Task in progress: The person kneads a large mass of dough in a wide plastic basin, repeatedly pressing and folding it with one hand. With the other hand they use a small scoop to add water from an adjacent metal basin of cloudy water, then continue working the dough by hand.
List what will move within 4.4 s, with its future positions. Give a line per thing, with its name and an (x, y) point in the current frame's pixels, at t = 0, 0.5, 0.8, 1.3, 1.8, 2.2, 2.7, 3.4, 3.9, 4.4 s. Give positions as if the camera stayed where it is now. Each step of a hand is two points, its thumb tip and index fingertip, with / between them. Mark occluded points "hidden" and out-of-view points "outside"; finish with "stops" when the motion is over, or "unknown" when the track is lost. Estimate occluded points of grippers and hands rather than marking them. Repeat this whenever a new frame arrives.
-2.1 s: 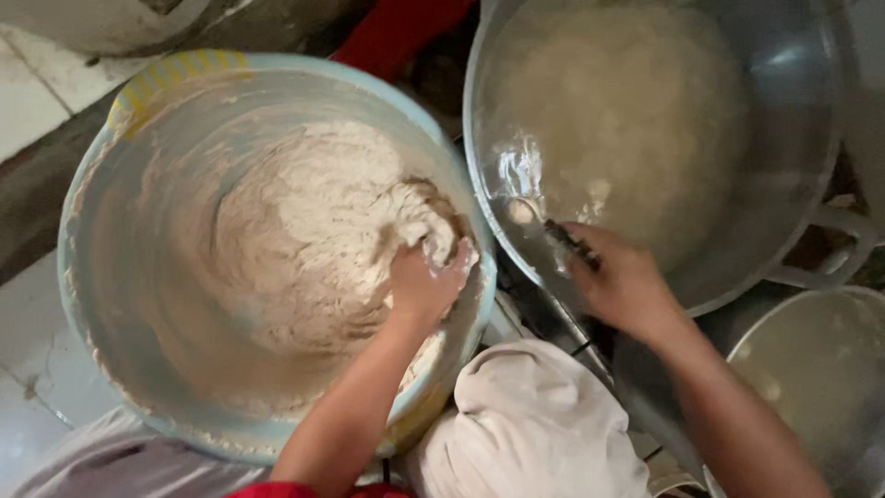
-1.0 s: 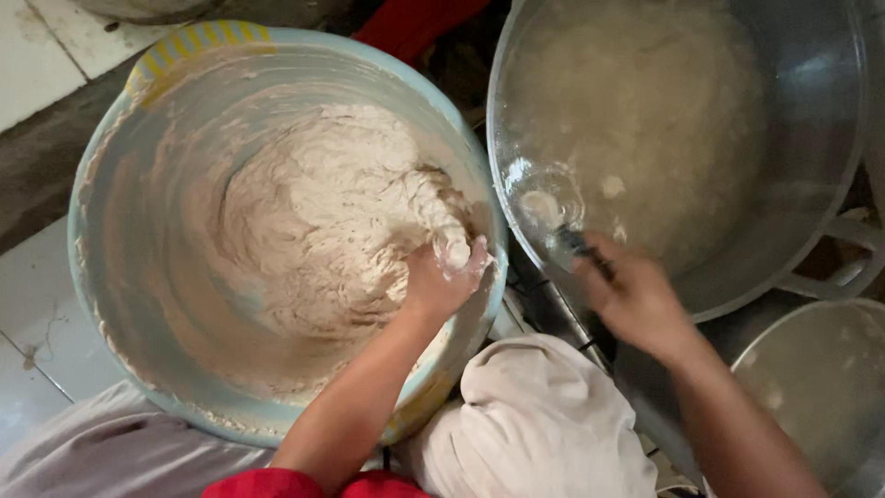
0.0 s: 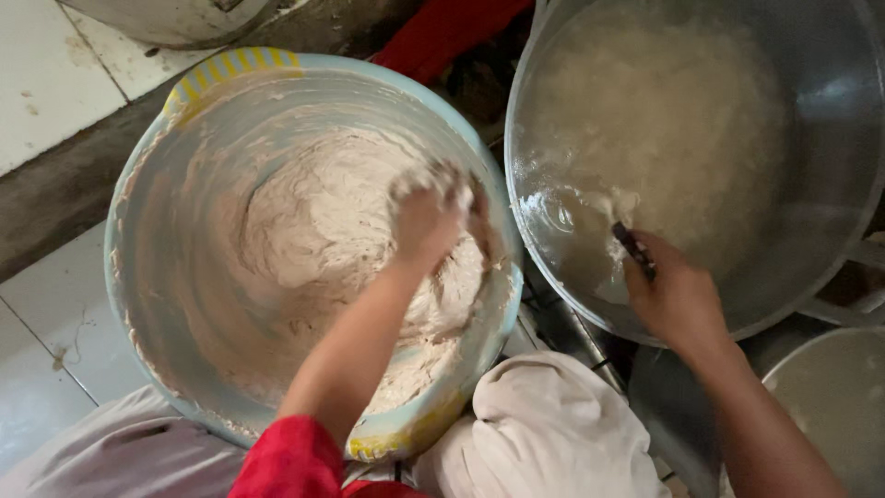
small white scoop with black handle: (619, 231) (525, 280) (563, 255) (536, 276) (583, 248) (531, 282) (566, 242) (549, 268) (561, 256) (533, 275)
left hand: (467, 183)/(449, 193) (507, 265)/(493, 258) (486, 249)/(469, 247) (517, 273)/(500, 254) (494, 273)/(491, 260) (509, 279)/(494, 270) (406, 237)/(370, 251) (510, 261)/(494, 274) (486, 249)/(456, 255) (509, 262)/(490, 260)
right hand: (631, 265)/(638, 233) (550, 314)/(544, 274) (582, 297)/(580, 259) (560, 311)/(555, 270) (603, 278)/(601, 240) (557, 315)/(552, 277) (589, 269)/(577, 244) (584, 298)/(575, 273) (584, 294)/(578, 262) (560, 302)/(556, 265)

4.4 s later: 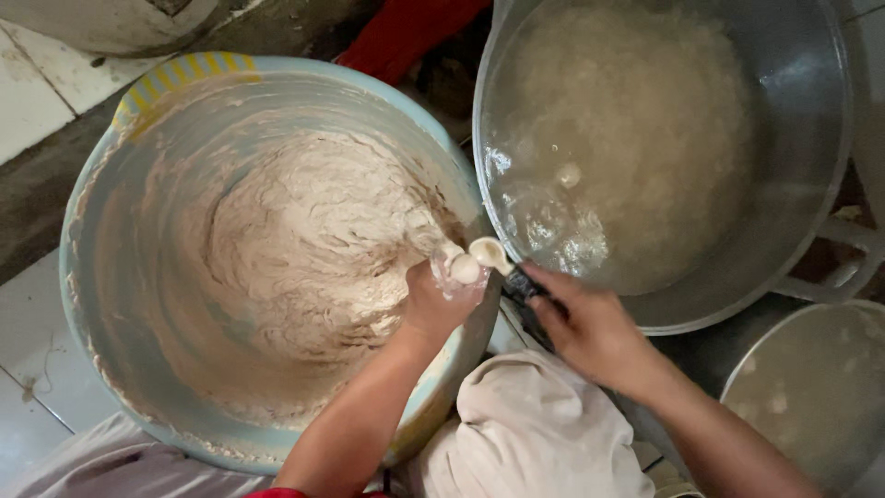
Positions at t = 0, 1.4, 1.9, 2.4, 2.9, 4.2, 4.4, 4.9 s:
small white scoop with black handle: (509, 274) (603, 195) (506, 282) (568, 234) (523, 271) (556, 217) (564, 197) (531, 251)
large mass of pale dough: (324, 242) (348, 238) (343, 237) stops
left hand: (486, 262)/(467, 261) (481, 252)/(469, 253) (484, 270)/(467, 255) (476, 248)/(463, 254) (475, 271)/(454, 256) (391, 321)/(373, 324) (436, 282)/(418, 270) (485, 248)/(461, 251)
right hand: (538, 300)/(531, 262) (607, 236)/(604, 214) (537, 313)/(520, 286) (587, 276)/(582, 246) (554, 307)/(540, 272) (571, 253)/(561, 225) (575, 228)/(582, 203) (561, 280)/(549, 257)

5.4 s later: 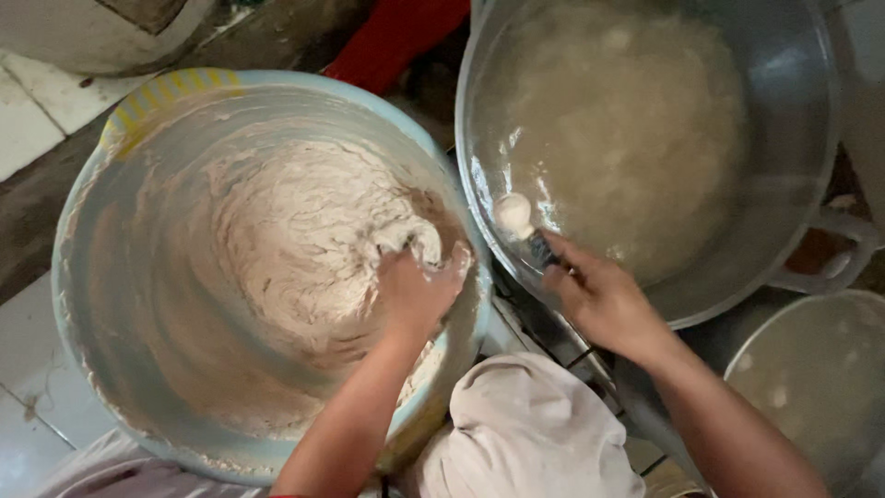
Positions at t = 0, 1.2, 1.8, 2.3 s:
small white scoop with black handle: (531, 237) (558, 217) (498, 274) (554, 230)
left hand: (458, 248)/(433, 248) (464, 259)/(454, 274) (462, 274)/(445, 265) (465, 266)/(457, 277)
right hand: (556, 278)/(547, 241) (574, 252)/(572, 218) (535, 302)/(514, 272) (573, 271)/(565, 245)

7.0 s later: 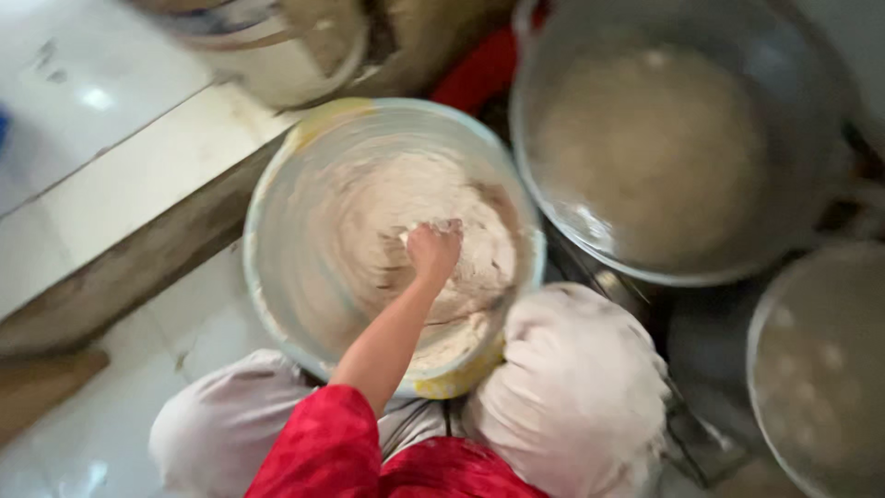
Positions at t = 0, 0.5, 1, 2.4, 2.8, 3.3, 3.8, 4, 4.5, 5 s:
small white scoop with black handle: hidden hidden (640, 202) (603, 218) (556, 241) (607, 214) (551, 246) (568, 234) (617, 191) (552, 234)
large mass of pale dough: (429, 238) (436, 235) (426, 242) (431, 215) (428, 211) (423, 215) (423, 216) (423, 223) (423, 215) (421, 214)
left hand: (449, 219)/(440, 215) (441, 182)/(431, 180) (358, 248)/(346, 248) (524, 232)/(507, 237) (539, 247)/(533, 244) (522, 236)/(513, 245) (536, 256)/(525, 237) (498, 226)/(473, 208) (525, 229)/(510, 233) (541, 238)/(530, 235)

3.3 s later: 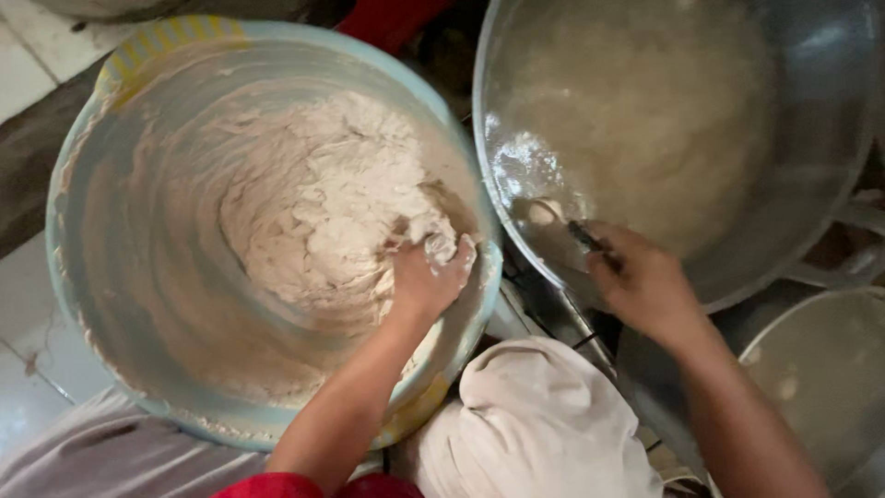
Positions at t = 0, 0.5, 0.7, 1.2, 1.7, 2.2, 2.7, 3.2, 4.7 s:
small white scoop with black handle: (571, 227) (499, 268) (521, 247) (584, 182) (501, 260) (572, 208) (509, 258) (559, 220) (611, 166)
left hand: (465, 240)/(453, 249) (480, 263)/(468, 239) (435, 215)/(404, 188) (468, 232)/(450, 229) (487, 246)/(474, 242) (471, 228)/(462, 236) (474, 245)/(465, 234) (475, 238)/(463, 248) (461, 224)/(453, 213)
right hand: (590, 257)/(588, 220) (525, 298)/(512, 264) (548, 277)/(534, 244) (598, 215)/(604, 184) (531, 288)/(523, 251) (582, 244)/(579, 209) (540, 285)/(526, 255) (573, 253)/(574, 219) (615, 195)/(623, 179)

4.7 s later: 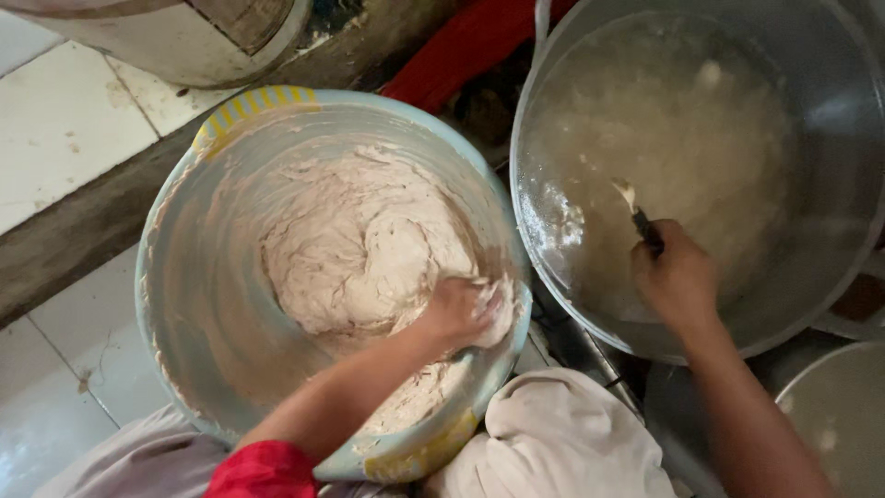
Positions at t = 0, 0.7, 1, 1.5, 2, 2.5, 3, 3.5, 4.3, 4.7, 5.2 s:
small white scoop with black handle: (636, 214) (645, 254) (604, 247) (525, 301) (587, 257) (540, 275) (592, 194) (526, 290) (528, 291) (561, 243) (640, 200)
large mass of pale dough: (373, 249) (385, 253) (386, 252) (386, 253) (391, 257) (388, 256) (385, 251) (382, 255) (382, 258) (387, 264) (391, 272)
left hand: (492, 265)/(484, 253) (390, 350)/(382, 329) (497, 286)/(484, 290) (503, 288)/(486, 285) (504, 273)/(491, 280) (473, 267)/(451, 259) (499, 260)/(483, 263) (511, 277)/(502, 272) (506, 279)/(502, 272) (433, 223)/(404, 230) (483, 241)/(467, 217)
right hand: (641, 242)/(649, 227) (663, 282)/(660, 253) (618, 287)/(617, 257) (554, 328)/(542, 296) (598, 289)/(593, 262) (567, 305)/(551, 275) (601, 227)/(604, 205) (555, 321)/(543, 287) (551, 321)/(542, 282) (580, 284)/(572, 246) (645, 238)/(655, 209)

